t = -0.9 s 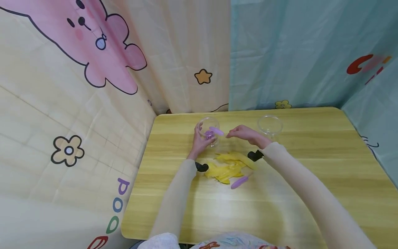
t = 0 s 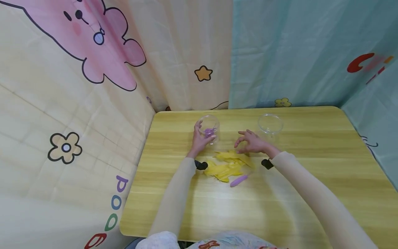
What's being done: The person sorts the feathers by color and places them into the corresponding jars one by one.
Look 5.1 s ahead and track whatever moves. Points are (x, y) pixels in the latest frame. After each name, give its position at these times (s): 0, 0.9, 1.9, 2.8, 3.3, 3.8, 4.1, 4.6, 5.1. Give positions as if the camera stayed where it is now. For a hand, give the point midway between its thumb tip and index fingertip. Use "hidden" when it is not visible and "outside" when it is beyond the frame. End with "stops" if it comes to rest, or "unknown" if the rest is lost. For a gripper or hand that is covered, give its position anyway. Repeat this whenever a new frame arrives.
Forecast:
purple feather: (239, 181) (239, 181) (215, 127) (211, 130) hidden hidden hidden hidden hidden
left hand: (207, 128) (206, 127) (206, 128) (206, 128) (206, 128) (206, 128) (206, 128) (206, 128) (190, 131)
right hand: (236, 150) (249, 176) (233, 126) (225, 118) (268, 114) (273, 124) (270, 126) stops

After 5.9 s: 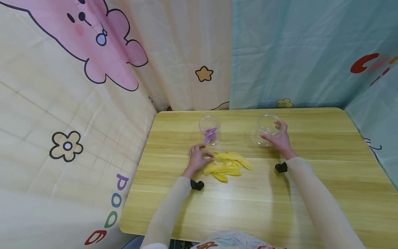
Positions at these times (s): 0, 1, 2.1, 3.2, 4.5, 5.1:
yellow feather: (226, 157) (258, 122) hidden hidden hidden hidden
left hand: (212, 158) (244, 124) (229, 156) (220, 155) (249, 122) (230, 151)

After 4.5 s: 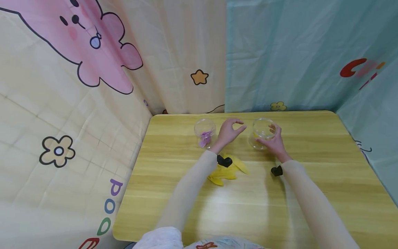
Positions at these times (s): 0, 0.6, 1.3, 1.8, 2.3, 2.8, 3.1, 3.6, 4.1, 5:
yellow feather: (240, 165) (240, 165) (238, 150) (251, 125) (256, 133) (256, 133) (256, 133) (256, 133) (256, 133) hidden
yellow feather: hidden hidden (233, 166) (233, 166) (233, 166) (233, 166) (233, 166) (232, 166) (242, 148) (258, 132)
left hand: (244, 126) (226, 155) (225, 153) (240, 130) (253, 126) (222, 155) (212, 164) (215, 167) (225, 153) (246, 128)

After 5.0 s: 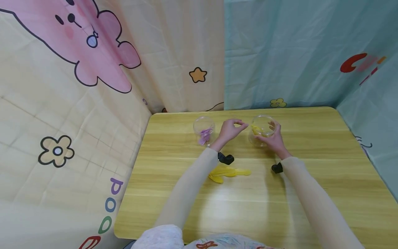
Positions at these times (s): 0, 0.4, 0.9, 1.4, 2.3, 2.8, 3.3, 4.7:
yellow feather: (239, 172) (239, 172) (239, 172) (239, 166) (260, 124) (257, 128) (257, 128) hidden
left hand: (246, 125) (229, 147) (223, 167) (223, 165) (244, 125) (239, 128) (213, 157) (210, 167)

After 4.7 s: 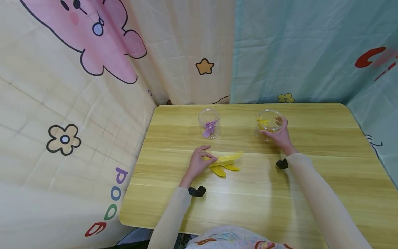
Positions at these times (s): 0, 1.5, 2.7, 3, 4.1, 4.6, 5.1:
yellow feather: (229, 158) (264, 121) (264, 121) (264, 121) hidden hidden hidden
yellow feather: hidden hidden (215, 156) (227, 141) (266, 120) (264, 123) (264, 123)
left hand: (214, 160) (222, 135) (203, 163) (214, 148) (263, 111) (246, 115) (210, 144)

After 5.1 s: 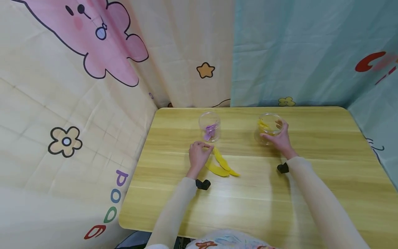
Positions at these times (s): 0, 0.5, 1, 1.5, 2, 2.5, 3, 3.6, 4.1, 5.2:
yellow feather: (221, 160) (221, 161) (217, 159) (260, 114) (269, 123) (265, 125) (265, 125) hidden hidden hidden
narrow yellow feather: (231, 172) (231, 172) (231, 172) (231, 172) (231, 172) (231, 172) (231, 172) (224, 163) (225, 163) (236, 156)
yellow feather: (218, 170) (218, 170) (218, 170) (218, 170) (218, 170) (218, 170) (218, 170) (218, 170) (218, 170) (232, 164)
left hand: (211, 147) (212, 146) (211, 143) (241, 102) (266, 105) (238, 132) (214, 155) (209, 165) (210, 164) (224, 161)

